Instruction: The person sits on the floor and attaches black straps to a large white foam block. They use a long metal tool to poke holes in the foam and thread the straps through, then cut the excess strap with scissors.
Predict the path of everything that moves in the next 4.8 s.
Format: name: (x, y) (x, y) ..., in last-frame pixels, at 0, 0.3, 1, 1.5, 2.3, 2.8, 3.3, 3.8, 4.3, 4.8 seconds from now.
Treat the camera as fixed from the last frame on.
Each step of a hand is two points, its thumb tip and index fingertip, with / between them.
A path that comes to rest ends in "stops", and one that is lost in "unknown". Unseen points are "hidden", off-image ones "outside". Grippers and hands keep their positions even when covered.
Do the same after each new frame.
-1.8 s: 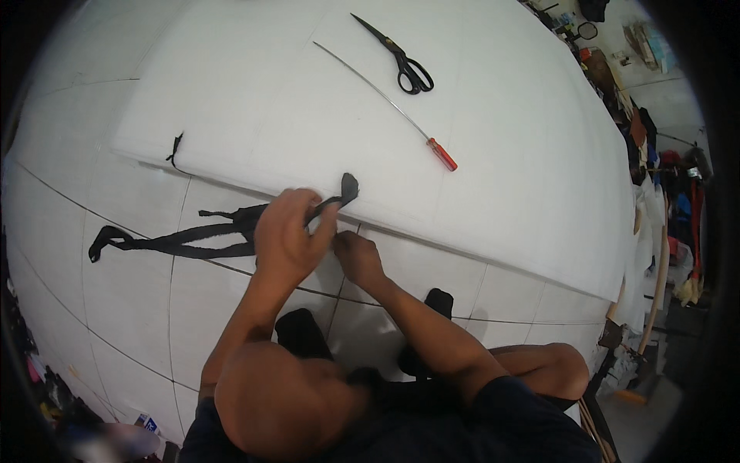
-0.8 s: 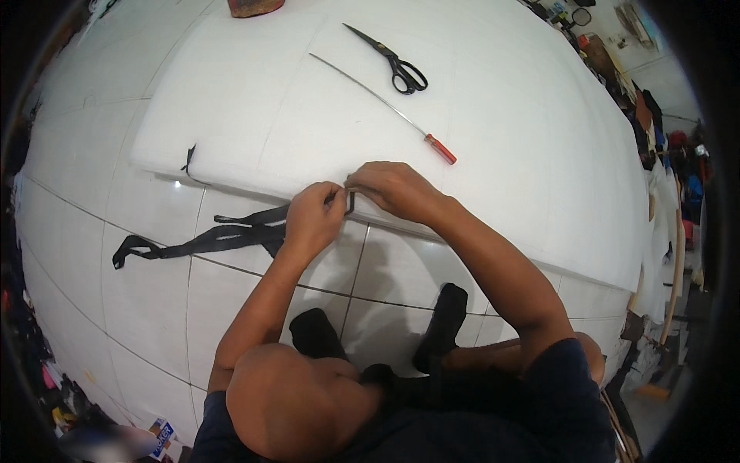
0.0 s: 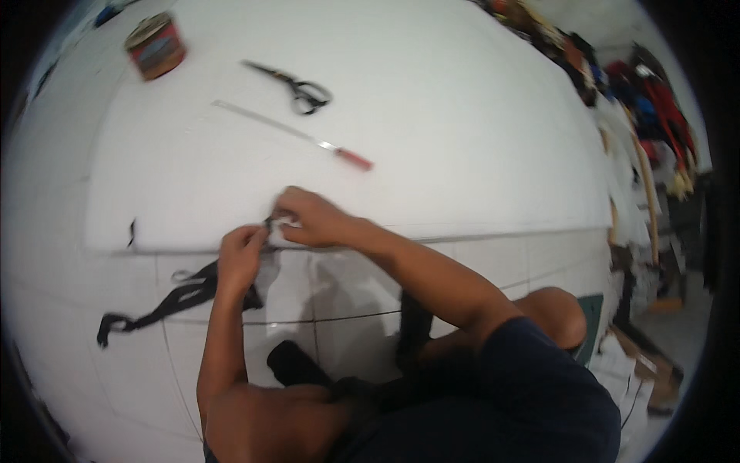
black scissors: (294, 86) (294, 86) (294, 86) (294, 86) (294, 86) (294, 86) (294, 86) (300, 83) (320, 165) (324, 196)
long black fabric strap: (194, 292) (189, 293) (186, 296) (185, 295) (178, 303) (182, 298) (181, 297) (187, 283) (191, 305) (200, 322)
left hand: (265, 230)/(263, 235) (269, 227)/(274, 230) (270, 237)/(265, 243) (276, 233)/(280, 228) (280, 229)/(278, 229) (288, 224)/(288, 222) (271, 237)/(267, 245) (264, 261)/(264, 267) (237, 267)/(239, 278) (232, 277)/(232, 285)
right hand: (283, 233)/(278, 219) (279, 239)/(279, 225) (297, 222)/(309, 218) (291, 242)/(285, 232) (287, 228)/(274, 221) (298, 225)/(292, 215) (296, 226)/(292, 220) (313, 107)/(325, 91) (366, 173)/(354, 144) (362, 204)/(358, 181)

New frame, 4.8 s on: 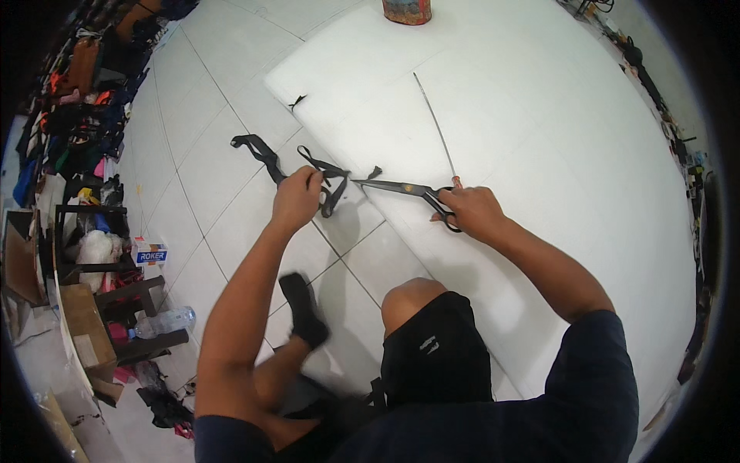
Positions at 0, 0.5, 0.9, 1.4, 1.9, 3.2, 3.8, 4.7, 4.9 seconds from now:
black scissors: (421, 191) (545, 202) stops
long metal rod with red handle: (443, 139) (443, 139) (443, 139) (443, 139) (447, 137) (543, 337) (542, 303) (507, 284) (504, 285)
long black fabric strap: (277, 174) (321, 258) (379, 269) (402, 288) (393, 272) (397, 280) (395, 279) (361, 243) (333, 276)
left hand: (318, 173)/(316, 178) (384, 269)/(386, 267) (456, 276)/(460, 278) (476, 299)/(460, 301) (476, 280)/(438, 280) (473, 276)/(445, 267) (476, 279)/(449, 269) (382, 264)/(361, 255) (285, 275)/(282, 278)
right hand: (435, 220)/(450, 205) (541, 232)/(548, 230) (448, 278)/(451, 253) (490, 281)/(493, 277) (460, 218)/(464, 199) (579, 373)/(571, 361) (587, 325)/(573, 318) (533, 295)/(530, 287) (533, 295)/(529, 289)

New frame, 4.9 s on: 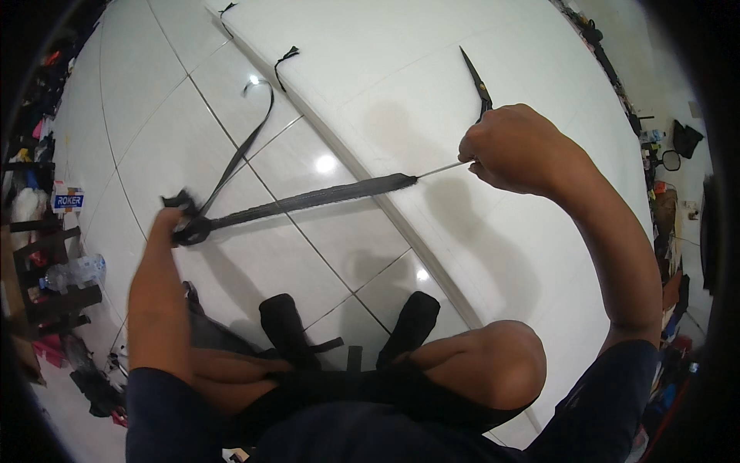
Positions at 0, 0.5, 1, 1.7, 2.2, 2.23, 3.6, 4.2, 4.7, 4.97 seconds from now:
long metal rod with red handle: (442, 169) (437, 168) (429, 167) (423, 168) (479, 97) (490, 105) (479, 152) stops
long black fabric strap: (243, 215) (263, 210) (253, 226) (263, 225) (246, 223) (254, 223) (245, 239) (231, 233) (244, 230) (240, 234)
left hand: (187, 210)/(186, 217) (313, 135)/(290, 135) (366, 166)/(364, 171) (373, 169)/(356, 162) (350, 170)/(362, 164) (352, 169)/(369, 164) (361, 178)/(351, 163) (395, 168)/(381, 164) (374, 195)/(373, 188) (367, 196)/(372, 190)
right hand: (483, 162)/(477, 160) (478, 164)/(473, 161) (477, 155)/(480, 156) (464, 159)/(461, 153) (582, 85)/(577, 68) (597, 99)/(587, 79) (364, 237)/(363, 226) (370, 241)/(372, 241) (379, 230)/(378, 228) (378, 216)/(378, 211)

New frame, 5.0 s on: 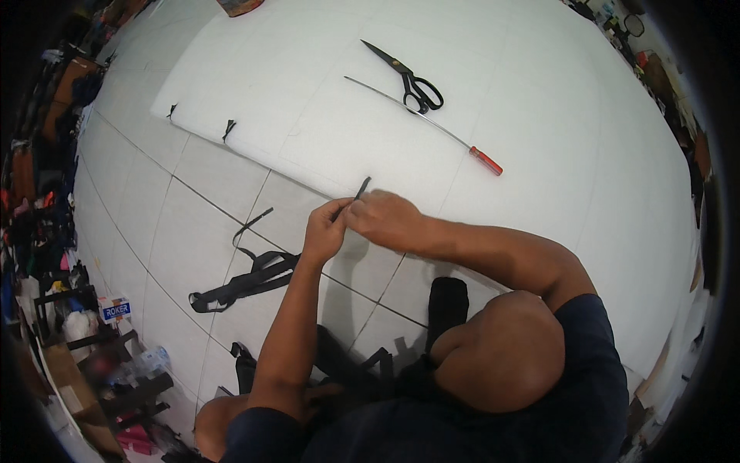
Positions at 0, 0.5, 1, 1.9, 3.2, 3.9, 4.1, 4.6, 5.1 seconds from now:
black scissors: (407, 75) (407, 75) (407, 75) (407, 75) (407, 75) (407, 75) (407, 75) (407, 75) (420, 85)
long black fabric strap: (257, 281) (260, 277) (261, 278) (250, 278) (270, 267) (272, 263) (282, 258) (260, 272) (233, 282)
left hand: (352, 209)/(355, 202) (362, 206)/(358, 203) (360, 202)/(358, 199) (351, 196)/(341, 200) (360, 208)/(356, 206) (354, 202)/(357, 202) (353, 202)/(356, 203) (349, 207)/(342, 209) (321, 205)/(311, 212)
right hand: (363, 223)/(361, 218) (362, 198)/(361, 194) (370, 186)/(375, 173) (375, 208)/(381, 204) (369, 206)/(362, 201) (371, 203)/(368, 197) (372, 203)/(372, 200) (378, 150)/(379, 142) (431, 106)/(445, 105)

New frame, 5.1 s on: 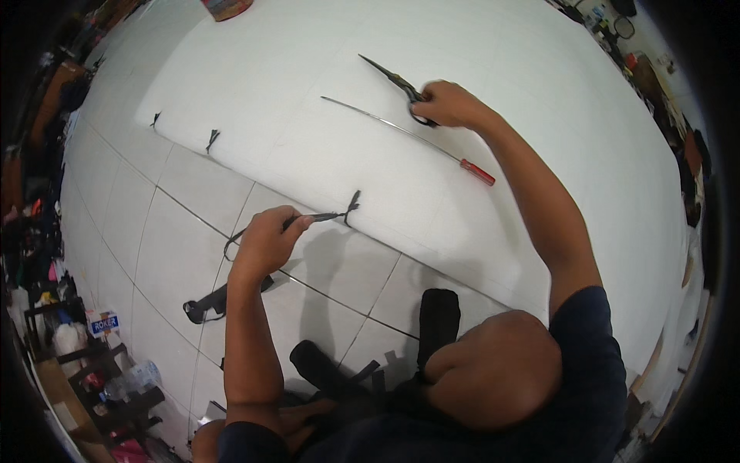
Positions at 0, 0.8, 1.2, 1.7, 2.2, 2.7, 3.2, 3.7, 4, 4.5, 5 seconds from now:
black scissors: (409, 93) (431, 218) (516, 124) (497, 121) stops
long metal rod with red handle: (414, 135) (414, 135) (414, 135) (410, 135) (478, 107) (533, 238) (519, 208) (468, 221) (529, 202) (595, 289) (591, 298)
long black fabric strap: (220, 301) (255, 272) (284, 230) (315, 303) (345, 300) (389, 311) (396, 319) (417, 314) (399, 307) (388, 295) (394, 292)
left hand: (309, 220)/(297, 227) (283, 193)/(279, 200) (287, 167)/(297, 181) (430, 294)/(431, 308) (462, 285)/(464, 292) (508, 272)/(505, 279) (503, 275)/(497, 275) (485, 265)/(458, 281) (485, 258)/(440, 275) (490, 252)/(441, 264) (497, 253)/(449, 264)
right hand: (421, 115)/(435, 113) (454, 251)/(472, 228) (516, 158)/(535, 153) (462, 169)/(463, 148) (500, 157)/(503, 159) (527, 283)/(530, 244) (510, 251)/(510, 247) (498, 250)/(499, 238) (548, 238)/(537, 218) (629, 291)/(625, 278) (632, 296)/(625, 285)

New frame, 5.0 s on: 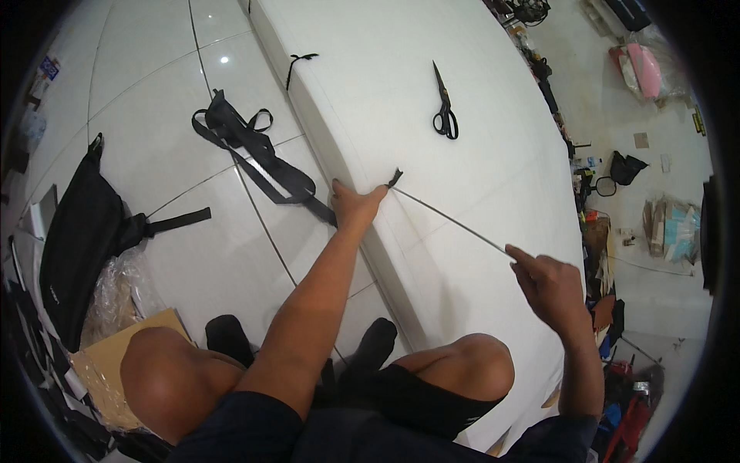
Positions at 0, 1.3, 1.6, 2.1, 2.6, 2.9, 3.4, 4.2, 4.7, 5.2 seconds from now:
long metal rod with red handle: (472, 230) (420, 177) (425, 180) (553, 138) (482, 184) (462, 173) stops
long black fabric strap: (272, 168) (287, 176) (285, 178) (282, 180) (284, 175) (273, 177) (272, 187) (277, 179) (278, 167) (277, 183)
left hand: (382, 189)/(332, 185) (361, 172)/(343, 167) (350, 176)/(342, 169) (325, 170)/(341, 174) (331, 163)/(344, 177) (325, 192)/(335, 196) (328, 217)/(327, 221) (379, 190)/(373, 175) (373, 180)/(371, 172) (363, 195)/(359, 191)
right hand: (519, 267)/(514, 248) (441, 165)/(435, 163) (447, 166)/(440, 160) (600, 165)/(595, 164) (486, 210)/(485, 209) (462, 215)/(472, 196) (333, 232)/(324, 237) (330, 243)/(328, 244) (358, 217)/(361, 216) (371, 206)/(371, 205)

